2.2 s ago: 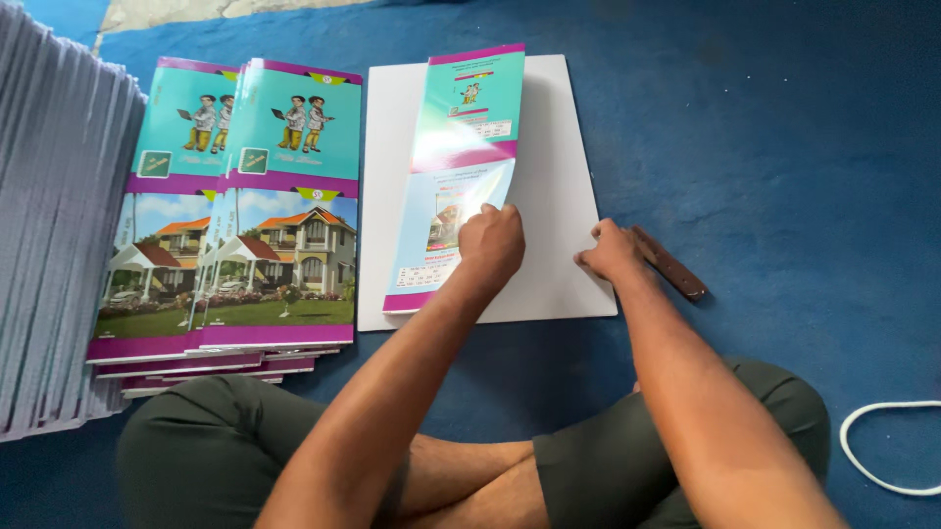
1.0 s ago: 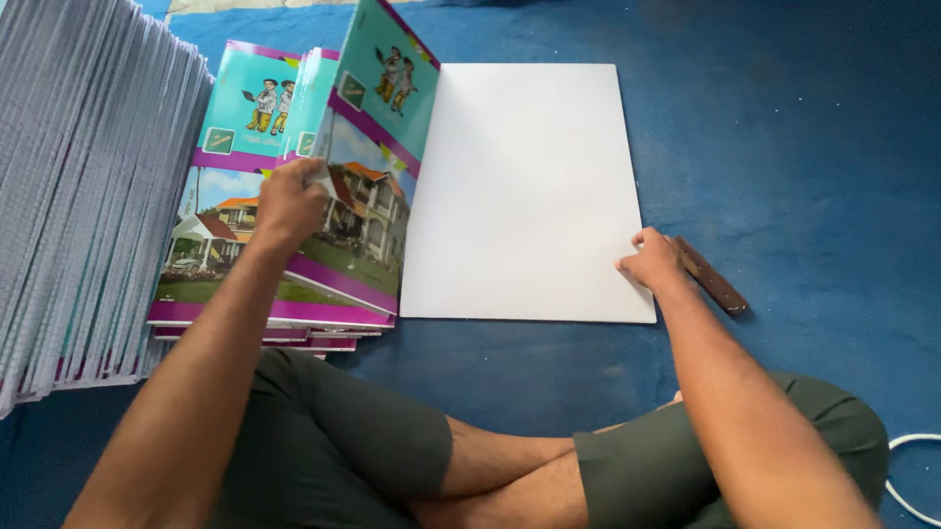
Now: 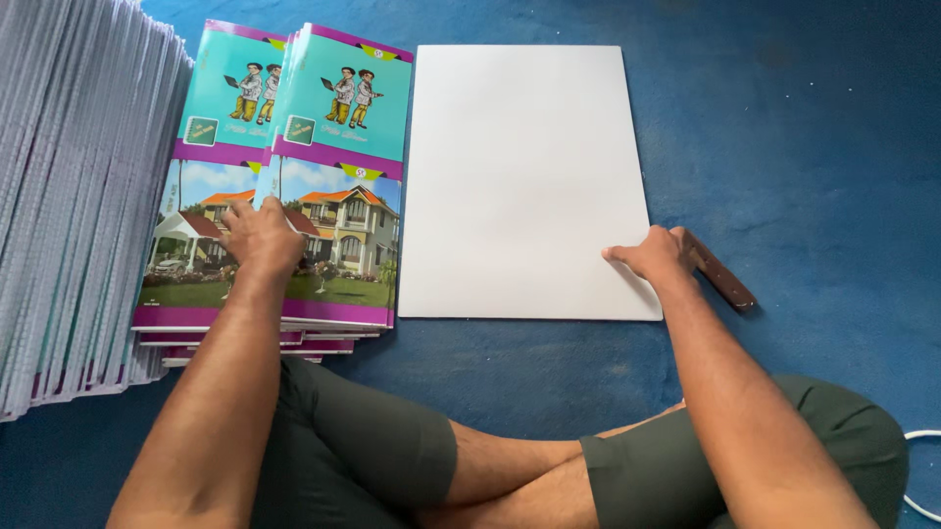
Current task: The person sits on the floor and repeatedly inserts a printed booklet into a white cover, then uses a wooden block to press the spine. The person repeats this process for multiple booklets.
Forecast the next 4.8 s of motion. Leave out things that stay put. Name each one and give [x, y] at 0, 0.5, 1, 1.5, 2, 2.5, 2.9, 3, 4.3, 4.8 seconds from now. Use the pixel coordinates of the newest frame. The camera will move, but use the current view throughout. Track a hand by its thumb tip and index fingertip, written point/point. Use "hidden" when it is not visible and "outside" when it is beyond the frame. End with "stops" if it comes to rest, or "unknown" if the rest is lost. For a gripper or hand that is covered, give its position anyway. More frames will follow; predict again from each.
printed cover sheet with white inside: [525, 176] [527, 176] [529, 171] [536, 179] [553, 181] [554, 187] [550, 173] [547, 173] [537, 162] [533, 167]
left hand: [290, 232]/[273, 206] [357, 218]/[342, 188] [405, 222]/[379, 213] [418, 238]/[407, 207] [450, 243]/[441, 210] [466, 247]/[457, 216] [461, 248]/[456, 220] [461, 247]/[458, 215] [481, 216]/[453, 203] [475, 224]/[454, 211]
right hand: [600, 255]/[646, 245] [622, 236]/[658, 221] [640, 215]/[645, 206] [646, 220]/[653, 187] [642, 182]/[652, 166] [584, 205]/[585, 172] [541, 216]/[540, 185] [535, 218]/[534, 188] [521, 197]/[549, 139] [512, 205]/[539, 149]

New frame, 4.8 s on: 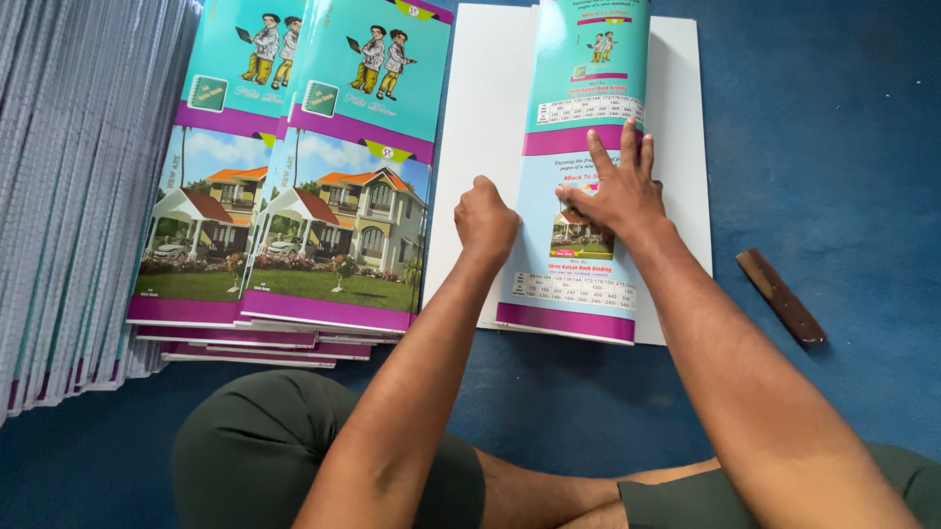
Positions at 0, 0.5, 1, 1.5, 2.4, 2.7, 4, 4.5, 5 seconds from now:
dark brown wooden block: [781, 297] [781, 297] [781, 297] [781, 297] [781, 297] [781, 297] [781, 297] [788, 301] [771, 267]
left hand: [512, 215]/[491, 199] [494, 206]/[488, 196] [495, 209]/[490, 200] [507, 206]/[510, 206] [556, 206]/[560, 171] [557, 222]/[554, 173] [549, 235]/[554, 169] stops
right hand: [556, 196]/[592, 134] [549, 199]/[584, 137] [544, 201]/[578, 138] [544, 201]/[577, 141] [575, 185]/[598, 134] [571, 188]/[596, 140] [693, 204]/[704, 181] [757, 295]/[771, 282] [730, 264]/[739, 251]

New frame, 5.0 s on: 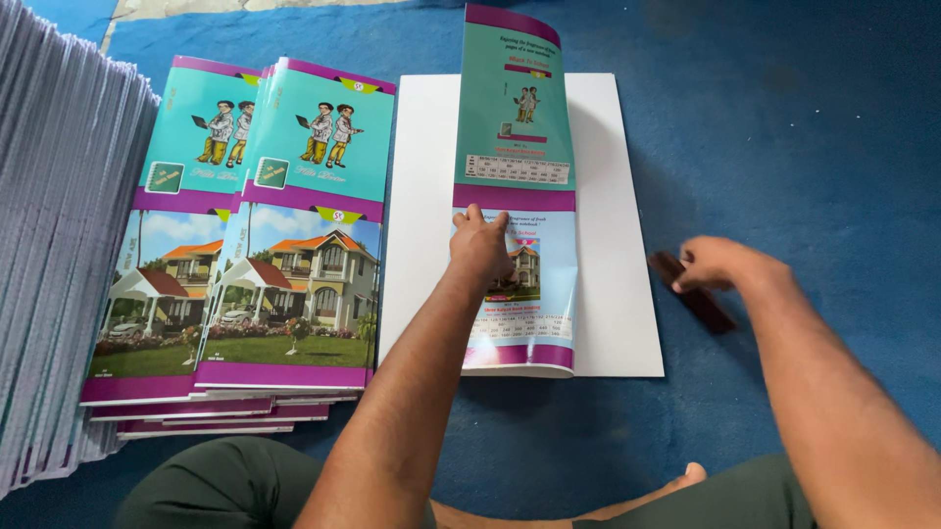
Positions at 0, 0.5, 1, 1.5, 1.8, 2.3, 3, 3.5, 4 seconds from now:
printed cover sheet with white inside: [515, 198] [515, 199] [515, 202] [515, 203] [514, 207] [513, 216] stops
dark brown wooden block: [694, 291] [600, 246] [578, 253] [574, 223] [571, 191] [566, 143] [566, 95] [571, 75] [572, 73]
left hand: [509, 279]/[504, 214] [508, 277]/[504, 214] [506, 268]/[504, 222] [509, 277]/[507, 223] [508, 271]/[506, 226] [505, 270]/[506, 231] [500, 279]/[501, 228] [498, 289]/[500, 229] [499, 298]/[500, 233]
right hand: [677, 287]/[685, 274] [599, 245]/[573, 218] [582, 264]/[548, 239] [580, 236]/[552, 215] [578, 206]/[554, 186] [562, 171]/[551, 149] [573, 117]/[564, 94] [582, 96]/[584, 73] [583, 92]/[584, 67]

